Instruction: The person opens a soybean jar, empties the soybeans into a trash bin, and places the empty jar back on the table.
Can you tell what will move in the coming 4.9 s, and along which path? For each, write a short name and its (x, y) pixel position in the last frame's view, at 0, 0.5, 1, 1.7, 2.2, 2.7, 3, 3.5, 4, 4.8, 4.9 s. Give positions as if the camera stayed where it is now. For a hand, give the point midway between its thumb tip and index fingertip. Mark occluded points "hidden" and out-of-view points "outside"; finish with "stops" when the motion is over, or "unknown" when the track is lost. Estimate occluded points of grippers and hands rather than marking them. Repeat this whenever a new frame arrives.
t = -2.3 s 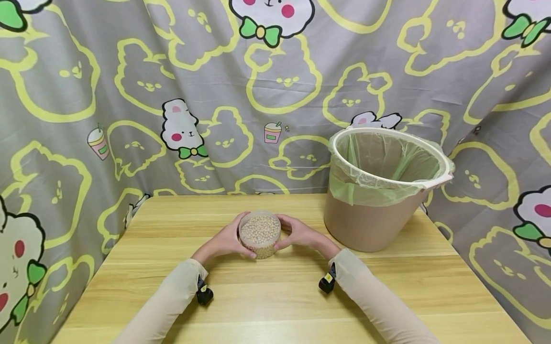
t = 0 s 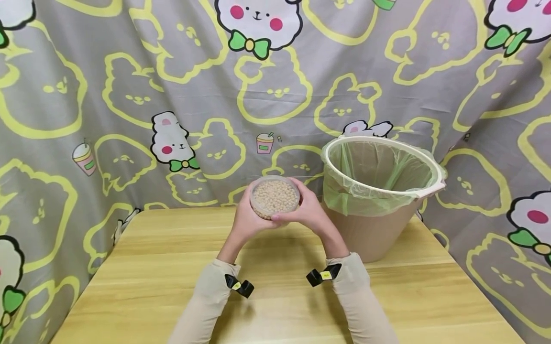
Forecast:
clear plastic jar: (275, 203) (273, 205) (274, 206) (275, 206) (274, 211) (274, 216) (273, 217) (273, 207) (273, 216) (251, 206) (248, 205)
round translucent lid: (275, 196) (274, 198) (275, 199) (276, 199) (275, 203) (274, 208) (274, 209) (274, 200) (273, 207) (283, 196) (286, 196)
left hand: (273, 201) (271, 204) (272, 204) (272, 204) (271, 208) (272, 212) (272, 211) (272, 206) (271, 211) (250, 202) (246, 200)

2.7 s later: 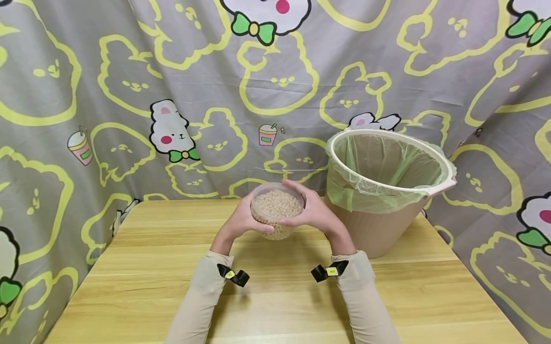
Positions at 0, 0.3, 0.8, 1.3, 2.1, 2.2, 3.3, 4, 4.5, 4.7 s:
clear plastic jar: (277, 212) (276, 213) (276, 202) (276, 212) (253, 201) (250, 200) (237, 191) stops
round translucent lid: (277, 204) (277, 204) (277, 195) (276, 203) (286, 192) (290, 192) (281, 236) (283, 241) stops
left hand: (275, 207) (275, 207) (275, 201) (274, 206) (252, 197) (248, 195) (234, 187) stops
right hand: (281, 201) (281, 201) (280, 193) (279, 201) (290, 192) (291, 193) (283, 231) (285, 240) stops

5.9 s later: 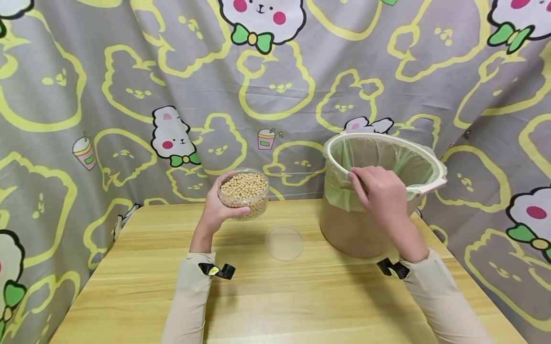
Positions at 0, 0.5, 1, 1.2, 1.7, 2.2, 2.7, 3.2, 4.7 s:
clear plastic jar: (244, 194) (250, 185) (255, 167) (261, 160) (285, 149) (300, 142) (305, 134) (310, 132) (312, 131)
beige trash bin with green liner: (375, 195) (375, 195) (367, 191) (363, 190) stops
left hand: (241, 190) (247, 179) (253, 159) (259, 152) (285, 141) (304, 133) (312, 128) (314, 127) (319, 127)

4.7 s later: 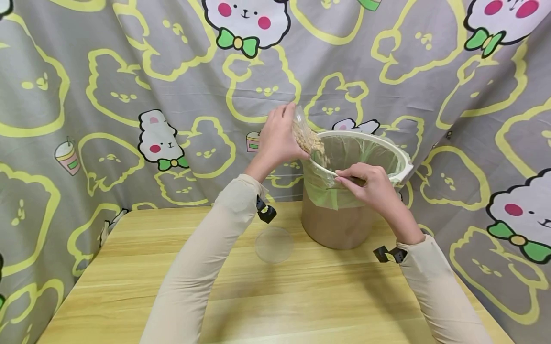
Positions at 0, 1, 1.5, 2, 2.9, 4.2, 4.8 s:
clear plastic jar: (298, 133) (298, 131) (300, 131) (302, 130) (305, 130) (310, 131) (315, 133)
left hand: (304, 129) (305, 129) (308, 129) (310, 130) (312, 130) (316, 131) (316, 127)

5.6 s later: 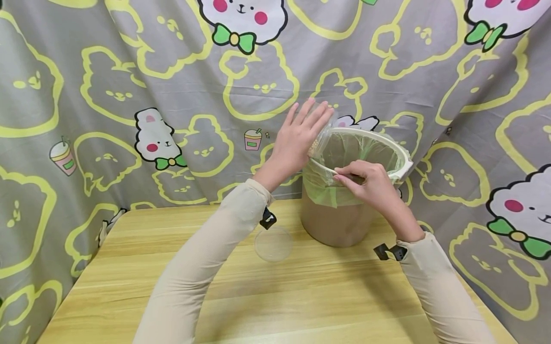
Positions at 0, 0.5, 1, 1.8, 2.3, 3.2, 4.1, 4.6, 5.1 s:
clear plastic jar: (317, 132) (320, 134) (323, 135) (328, 132) (330, 130) (333, 133) (329, 129) (302, 136) (266, 156)

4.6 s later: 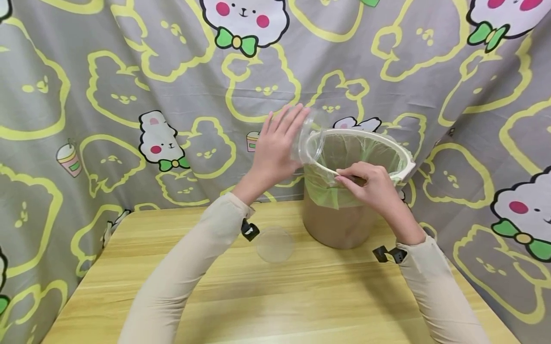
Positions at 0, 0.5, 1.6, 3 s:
clear plastic jar: (303, 138) (268, 158) (231, 221) (225, 236)
left hand: (305, 135) (264, 157) (226, 218) (218, 236)

